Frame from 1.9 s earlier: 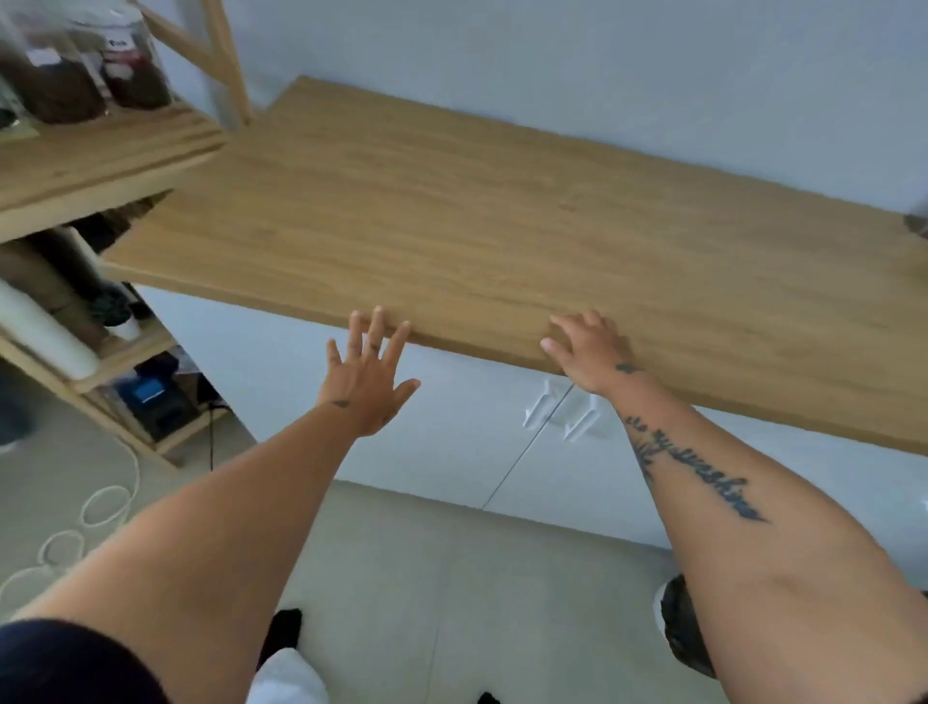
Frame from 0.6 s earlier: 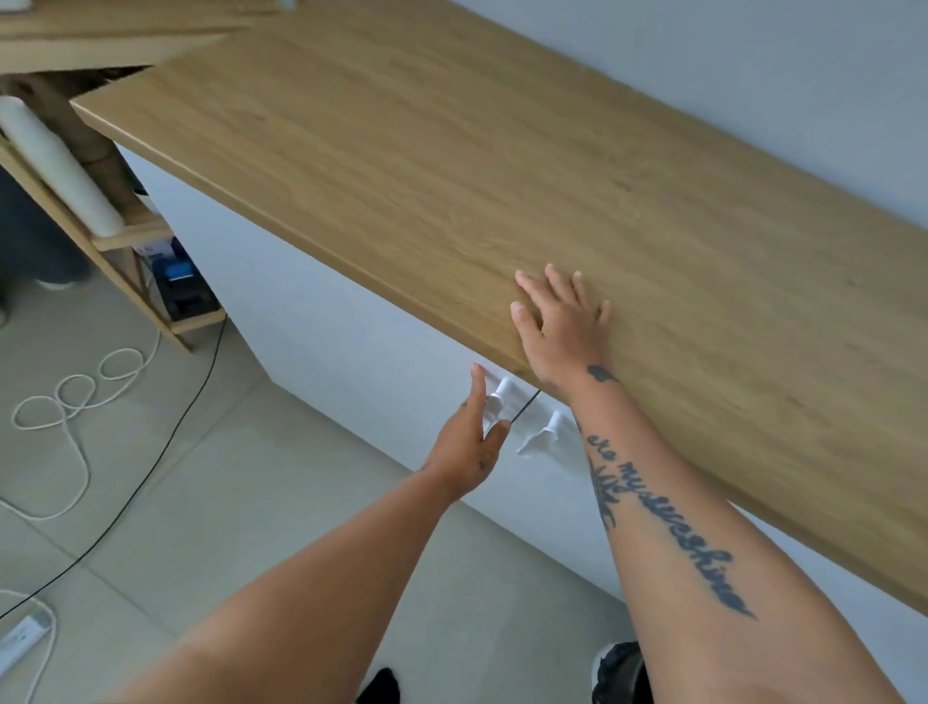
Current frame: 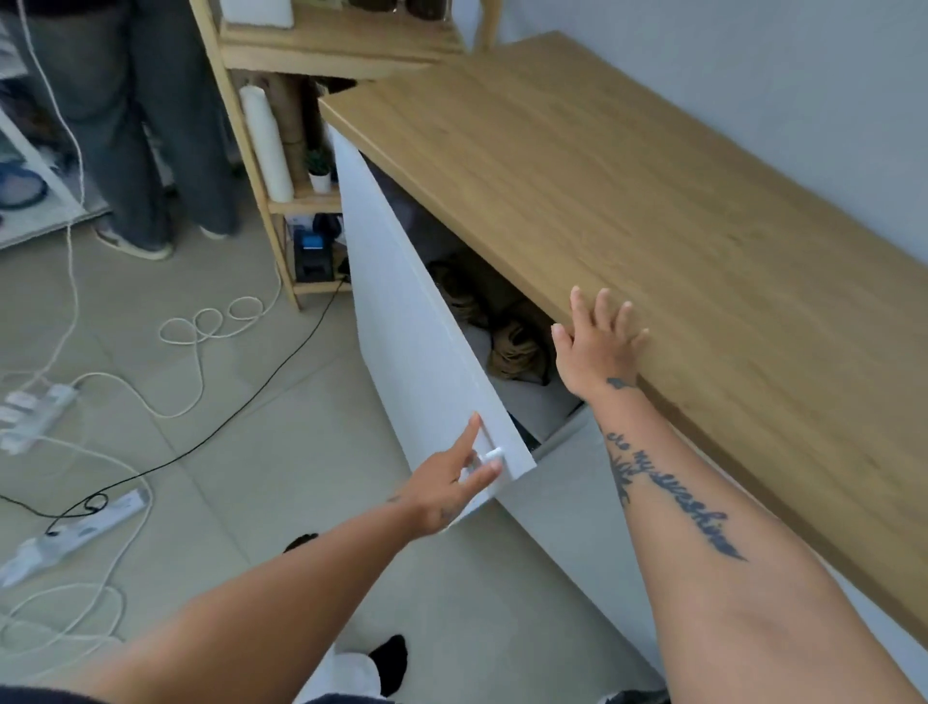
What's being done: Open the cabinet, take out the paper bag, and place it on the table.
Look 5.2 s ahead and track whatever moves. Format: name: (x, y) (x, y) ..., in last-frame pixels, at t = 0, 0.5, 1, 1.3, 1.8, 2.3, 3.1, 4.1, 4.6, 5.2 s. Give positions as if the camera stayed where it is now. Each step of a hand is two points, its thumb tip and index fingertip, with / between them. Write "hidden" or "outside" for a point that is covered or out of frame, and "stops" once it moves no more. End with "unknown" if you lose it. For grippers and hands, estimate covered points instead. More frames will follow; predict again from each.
white cabinet door: (413, 341) (331, 342) (267, 368) (241, 365) (312, 304) stops
narrow striped pouch of paper bags: (522, 343) (522, 343) (522, 343) (522, 343) (522, 343) (522, 343) (522, 343) (541, 335) (498, 371) (475, 390)
left hand: (505, 456)/(478, 408) (296, 417)/(278, 370) (143, 389)/(119, 322) (123, 369)/(53, 291) (168, 367)/(139, 290) (318, 339)/(343, 309) (429, 345)/(444, 319) (524, 329)/(537, 313) (470, 375)/(481, 339) (447, 388)/(468, 351)
right hand: (558, 323)/(580, 290) (469, 310)/(531, 268) (452, 304)/(512, 264) (458, 305)/(514, 265) (461, 313)/(512, 270) (440, 392)/(481, 366) (486, 393)/(516, 373) (542, 347)/(557, 343) (498, 398)/(531, 386) (464, 411)/(506, 401)

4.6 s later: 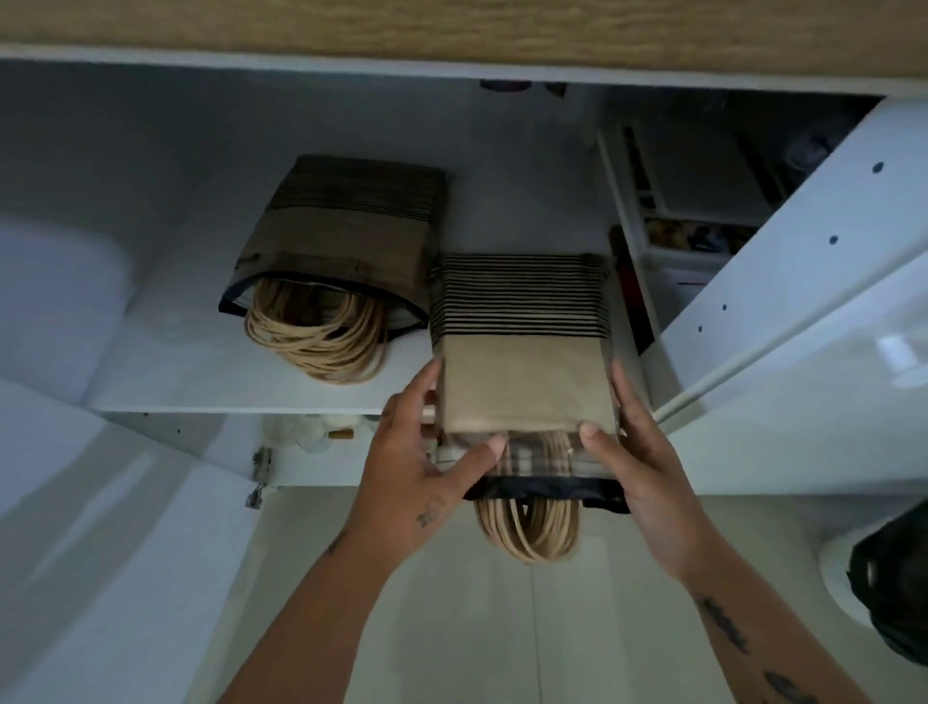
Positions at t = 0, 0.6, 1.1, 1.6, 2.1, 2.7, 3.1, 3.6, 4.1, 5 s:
narrow striped pouch of paper bags: (525, 380) (527, 451) (561, 541) hidden hidden hidden outside outside outside outside
left hand: (500, 438)/(452, 354) (495, 515)/(448, 395) (539, 675)/(426, 470) unknown
right hand: (584, 428)/(603, 354) (567, 521)/(598, 421) (652, 664)/(681, 484) unknown

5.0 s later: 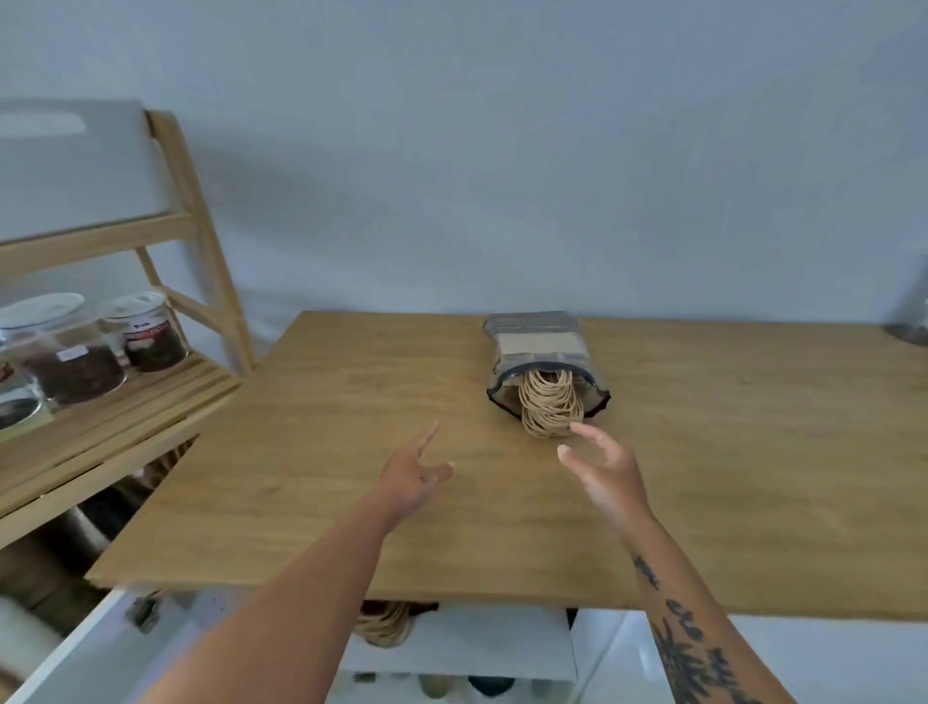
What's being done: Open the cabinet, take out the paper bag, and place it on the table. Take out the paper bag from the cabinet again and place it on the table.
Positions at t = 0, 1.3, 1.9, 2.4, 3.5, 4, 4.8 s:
wide striped pouch of paper bags: (392, 615) (392, 615) (387, 556) (375, 599) outside outside outside
left hand: (455, 464)/(436, 421) (316, 697)/(302, 664) (360, 563)/(351, 547) (354, 637)/(342, 607) outside outside outside
right hand: (557, 447)/(564, 425) (436, 650)/(435, 635) (412, 570)/(423, 544) (405, 640)/(416, 597) outside outside outside

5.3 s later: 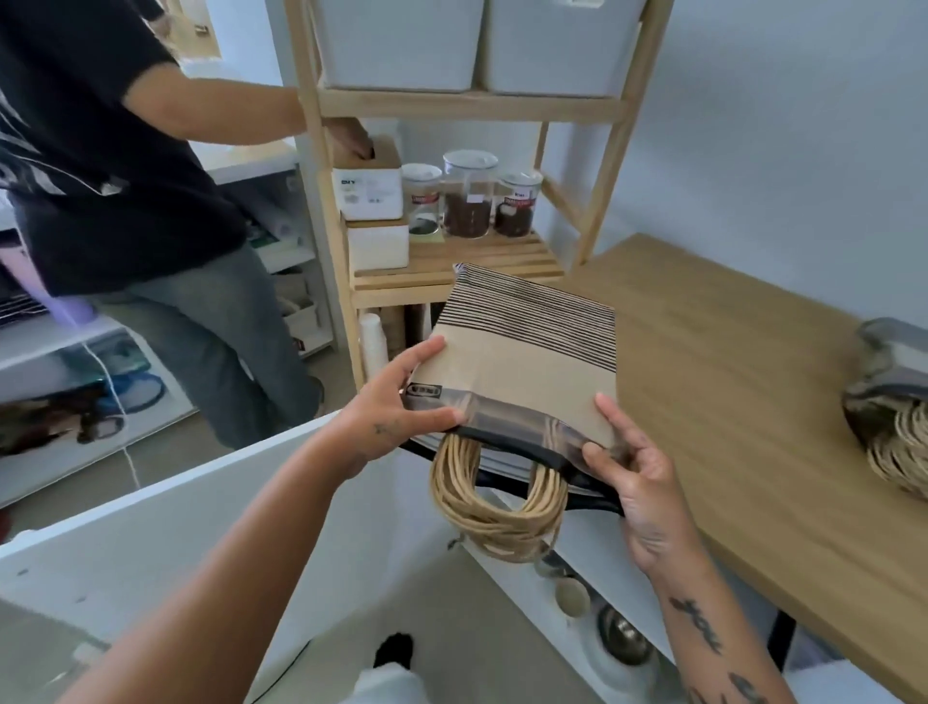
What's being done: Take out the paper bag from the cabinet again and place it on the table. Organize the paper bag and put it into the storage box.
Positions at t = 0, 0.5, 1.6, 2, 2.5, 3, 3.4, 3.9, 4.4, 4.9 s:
wide striped pouch of paper bags: (519, 385) (653, 320) (696, 309) (705, 309) (701, 321) (697, 323) (699, 326) (701, 329) stops
left hand: (467, 412)/(447, 331) (608, 342)/(605, 296) (698, 319)/(724, 292) (718, 319)/(734, 313) (743, 331)/(736, 321) (738, 333)/(754, 316) (740, 329)/(754, 319) (749, 329)/(755, 319) (743, 334)/(755, 321) (739, 336)/(755, 323)
right hand: (590, 469)/(587, 399) (682, 359)/(708, 342) (743, 360)/(757, 345) (701, 357)/(730, 357) (743, 380)/(766, 381) (744, 379)/(752, 387) (758, 381)/(755, 386) (746, 381)/(745, 387) (754, 395)/(746, 401) (751, 426)/(749, 426)

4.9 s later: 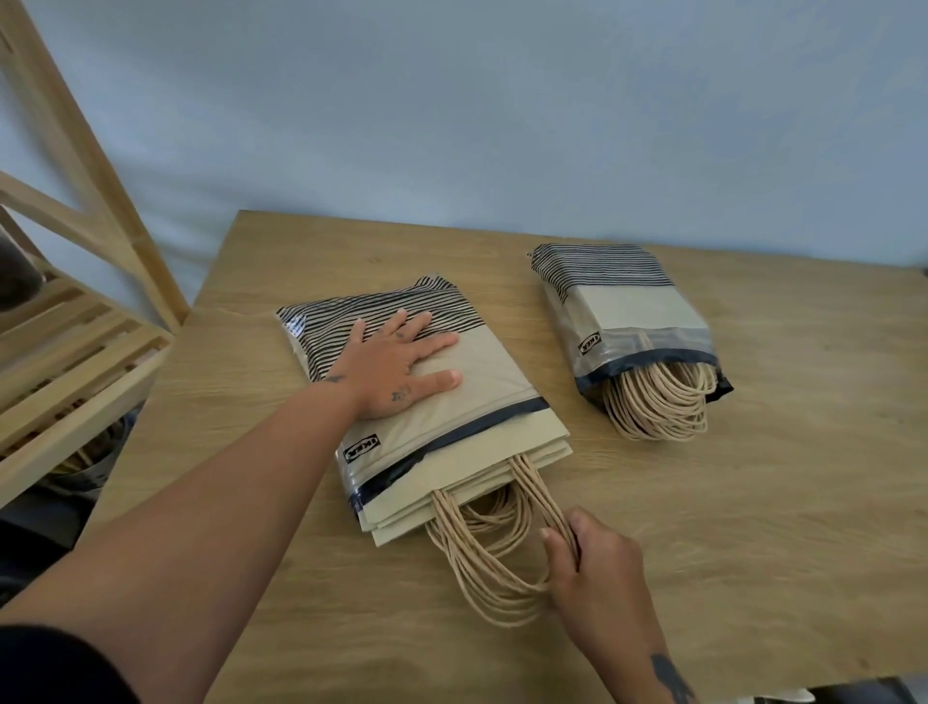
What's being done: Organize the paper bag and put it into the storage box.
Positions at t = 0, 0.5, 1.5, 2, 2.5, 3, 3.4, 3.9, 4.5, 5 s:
wide striped pouch of paper bags: (415, 382) (414, 386) (422, 342) (423, 344) (422, 339) (421, 333) (418, 281) (418, 279) (404, 294) (404, 294)
stack of brown paper bags: (452, 457) (453, 461) (439, 429) (439, 431) (437, 449) (434, 441) (428, 379) (439, 449) (400, 450) (375, 458)
left hand: (457, 374)/(457, 330) (478, 387)/(471, 344) (463, 373)/(466, 331) (466, 379)/(467, 333) (458, 373)/(464, 333) (443, 383)/(448, 356) (435, 321)/(443, 299) (429, 326)/(438, 301) (379, 434)/(370, 371) (355, 443)/(342, 395)
right hand: (543, 525)/(553, 556) (527, 433)/(546, 411) (520, 461)/(544, 448) (516, 409)/(526, 411) (517, 475)/(535, 469) (501, 463)/(508, 422) (488, 404)/(489, 373) (523, 498)/(523, 461) (487, 487)/(467, 460) (437, 474)/(456, 388)

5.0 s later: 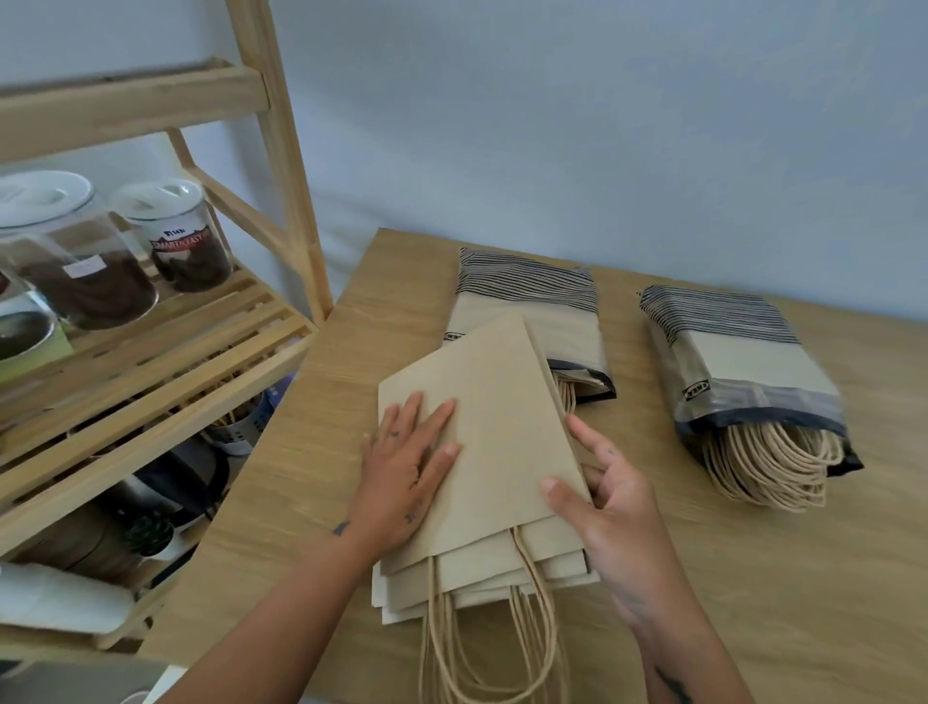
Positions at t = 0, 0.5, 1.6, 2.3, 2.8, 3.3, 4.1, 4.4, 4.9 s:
stack of brown paper bags: (478, 457) (420, 423) (355, 426) (366, 412) (360, 408) (366, 415) (357, 411) (362, 413) (366, 414)
left hand: (464, 441)/(455, 398) (424, 434)/(418, 374) (338, 392)/(340, 348) (353, 370)/(347, 325) (347, 369)/(345, 323) (345, 373)/(347, 323) (342, 368)/(343, 317) (337, 372)/(342, 321) (328, 371)/(336, 326)
right hand: (535, 483)/(561, 409) (448, 491)/(456, 366) (402, 448)/(353, 399) (430, 428)/(377, 397) (351, 419)/(391, 413) (391, 408)/(404, 418) (339, 440)/(380, 406) (368, 425)/(381, 410) (382, 406)/(369, 415)

